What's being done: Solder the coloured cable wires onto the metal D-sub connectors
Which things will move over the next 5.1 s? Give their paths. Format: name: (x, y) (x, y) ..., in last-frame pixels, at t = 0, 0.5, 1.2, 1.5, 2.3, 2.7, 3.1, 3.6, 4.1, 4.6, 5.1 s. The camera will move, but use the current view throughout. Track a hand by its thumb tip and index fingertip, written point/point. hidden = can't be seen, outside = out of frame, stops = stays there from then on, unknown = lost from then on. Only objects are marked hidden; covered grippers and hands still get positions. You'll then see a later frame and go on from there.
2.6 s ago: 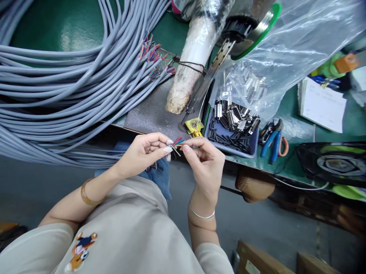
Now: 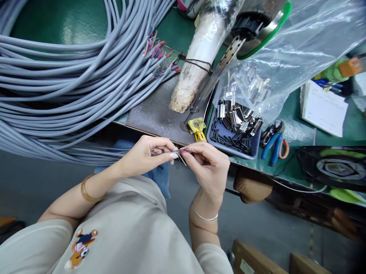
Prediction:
grey cable with coloured wire ends: (173, 152) (172, 157) (173, 156) (173, 153) (164, 146) (160, 143) (167, 146) (169, 151) (169, 146) (170, 149) (172, 163)
thin silver solder wire: hidden hidden (207, 116) (207, 123) (212, 142) (206, 135) (200, 130) (200, 127) (208, 133) (206, 133) hidden
left hand: (184, 158)/(178, 158) (178, 165)/(176, 164) (181, 157)/(178, 161) (178, 153)/(174, 158) (170, 147)/(163, 149) (165, 143)/(158, 144) (176, 147)/(164, 148) (175, 154)/(177, 155) (177, 147)/(169, 149) (178, 152)/(173, 153) (176, 167)/(167, 168)
right hand: (183, 151)/(179, 151) (180, 153)/(180, 156) (179, 152)/(179, 156) (206, 144)/(201, 149) (230, 161)/(226, 154) (189, 153)/(192, 152) (182, 152)/(181, 151) (183, 149)/(183, 156) (194, 152)/(192, 144) (186, 153)/(180, 147) (250, 129)/(250, 133)

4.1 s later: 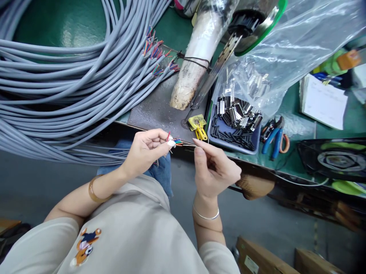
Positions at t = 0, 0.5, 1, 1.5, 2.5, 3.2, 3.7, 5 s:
grey cable with coloured wire ends: (170, 143) (172, 146) (175, 159) (155, 137) (175, 142) (174, 140) (174, 138) (177, 129)
metal D-sub connector: hidden hidden hidden hidden (186, 149) (190, 134) (188, 132) (190, 128)
left hand: (178, 144)/(171, 146) (180, 148)/(175, 150) (179, 162)/(170, 164) (162, 138)/(154, 140) (181, 144)/(176, 145) (179, 140)/(174, 145) (182, 140)/(176, 144) (181, 131)/(172, 135)
right hand: (196, 148)/(193, 140) (188, 149)/(181, 144) (250, 124)/(250, 128) (235, 110)/(235, 113) (192, 142)/(193, 148) (190, 145)/(187, 143) (194, 140)/(196, 145) (190, 137)/(192, 141)

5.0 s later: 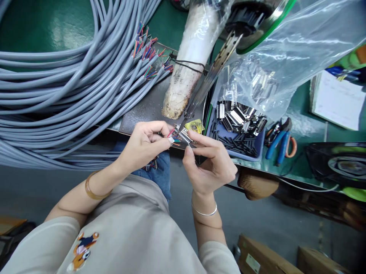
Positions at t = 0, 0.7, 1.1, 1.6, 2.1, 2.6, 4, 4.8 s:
thin silver solder wire: hidden hidden hidden (201, 117) (201, 117) (200, 113) (201, 115) (226, 149)
left hand: (175, 141)/(164, 146) (176, 149)/(168, 150) (176, 143)/(168, 146) (177, 141)/(168, 145) (177, 142)/(168, 146) (178, 142)/(169, 144) (175, 143)/(168, 146) (170, 149)/(165, 151)
right hand: (185, 146)/(186, 152) (187, 145)/(190, 152) (183, 146)/(184, 153) (184, 145)/(185, 152) (184, 145)/(185, 151) (181, 144)/(183, 149) (182, 145)/(183, 151) (236, 171)/(252, 168)

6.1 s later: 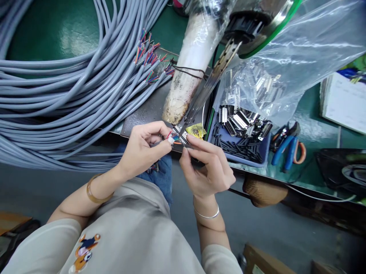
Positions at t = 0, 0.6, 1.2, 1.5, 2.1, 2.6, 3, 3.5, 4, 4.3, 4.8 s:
grey cable with coloured wire ends: (169, 139) (169, 143) (169, 140) (169, 140) (170, 139) (169, 138) (169, 136) (169, 145) (156, 158) (160, 162) (159, 158)
metal D-sub connector: (180, 135) (178, 138) (177, 136) (177, 136) (178, 135) (177, 134) (177, 132) (180, 139) (185, 164) (177, 164) (172, 153)
thin silver solder wire: (203, 116) (204, 121) (202, 116) (202, 116) (200, 118) (201, 116) (196, 123) (202, 122) (228, 153) (210, 151) (220, 157)
left hand: (175, 142)/(169, 145) (175, 147)/(168, 148) (177, 144)/(168, 145) (176, 144)/(169, 145) (174, 142)/(168, 144) (176, 142)/(168, 143) (176, 140)/(168, 141) (178, 150)/(171, 146) (168, 161)/(164, 153) (169, 170)/(167, 162) (169, 159)/(168, 160)
right hand: (183, 148)/(184, 152) (184, 148)/(184, 150) (181, 147)/(183, 151) (181, 147)/(181, 151) (181, 146)/(182, 149) (179, 146)/(181, 154) (180, 145)/(181, 148) (183, 150)/(184, 154) (211, 173)/(209, 165) (173, 165)/(172, 166) (234, 183)/(254, 175)

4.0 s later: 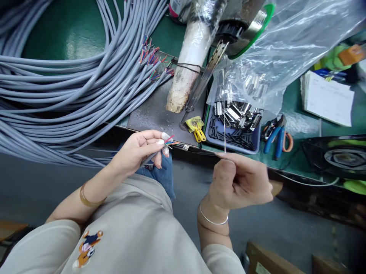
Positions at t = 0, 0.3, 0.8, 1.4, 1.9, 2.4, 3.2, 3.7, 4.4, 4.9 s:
grey cable with coloured wire ends: (162, 145) (166, 149) (164, 146) (167, 135) (170, 130) (167, 132) (168, 129) (172, 148) (168, 144) (168, 139)
metal D-sub connector: (188, 148) (181, 150) (176, 140) (178, 127) (181, 122) (178, 124) (179, 123) (185, 145) (182, 142) (178, 133)
thin silver solder wire: (225, 135) (209, 135) (219, 137) (204, 113) (201, 109) (201, 113) (197, 110) (204, 113) (228, 136) (201, 116)
left hand: (174, 144)/(169, 141) (174, 154)/(171, 149) (173, 145)/(172, 147) (172, 136)/(175, 137) (173, 130)/(178, 133) (172, 132)/(175, 133) (173, 130)/(175, 130) (180, 150)/(183, 152) (176, 149)/(171, 147) (176, 142)/(168, 142)
right hand: (212, 155)/(209, 147) (177, 151)/(177, 153) (232, 158)/(247, 147) (184, 139)/(184, 143) (184, 133)/(185, 134) (183, 135)/(184, 140) (180, 133)/(181, 135) (185, 137)/(189, 143) (239, 165)/(239, 159) (183, 145)/(182, 147)

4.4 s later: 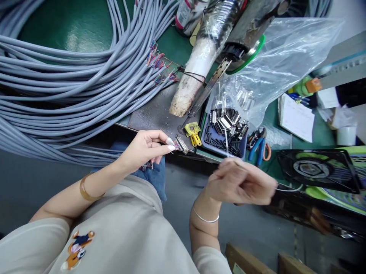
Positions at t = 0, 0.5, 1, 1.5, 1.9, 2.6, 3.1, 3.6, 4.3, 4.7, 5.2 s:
grey cable with coloured wire ends: (168, 145) (169, 140) (168, 133) (170, 132) (169, 132) (168, 134) (171, 131) (167, 146) (160, 152) (169, 185) (168, 150)
metal D-sub connector: (182, 145) (179, 136) (182, 127) (184, 125) (181, 127) (180, 127) (184, 126) (186, 140) (174, 145) (184, 189) (182, 149)
thin silver solder wire: (226, 142) (201, 122) (200, 119) (198, 117) (197, 117) (201, 116) (201, 114) (198, 128) (194, 146) hidden hidden
left hand: (176, 151)/(171, 149) (176, 144)/(169, 144) (172, 134)/(172, 135) (174, 132)/(174, 134) (172, 135)/(173, 136) (171, 135)/(172, 137) (173, 134)/(174, 135) (176, 149)/(180, 143) (163, 153)/(167, 153) (172, 184)/(171, 189) (178, 153)/(171, 151)
right hand: (234, 168)/(235, 163) (182, 148)/(181, 150) (184, 138)/(184, 142) (182, 136)/(184, 138) (183, 140)/(185, 140) (184, 140)/(184, 140) (184, 140)/(186, 144) (187, 144)/(188, 147) (166, 159)/(167, 162) (223, 144)/(220, 149) (221, 133)/(222, 136)

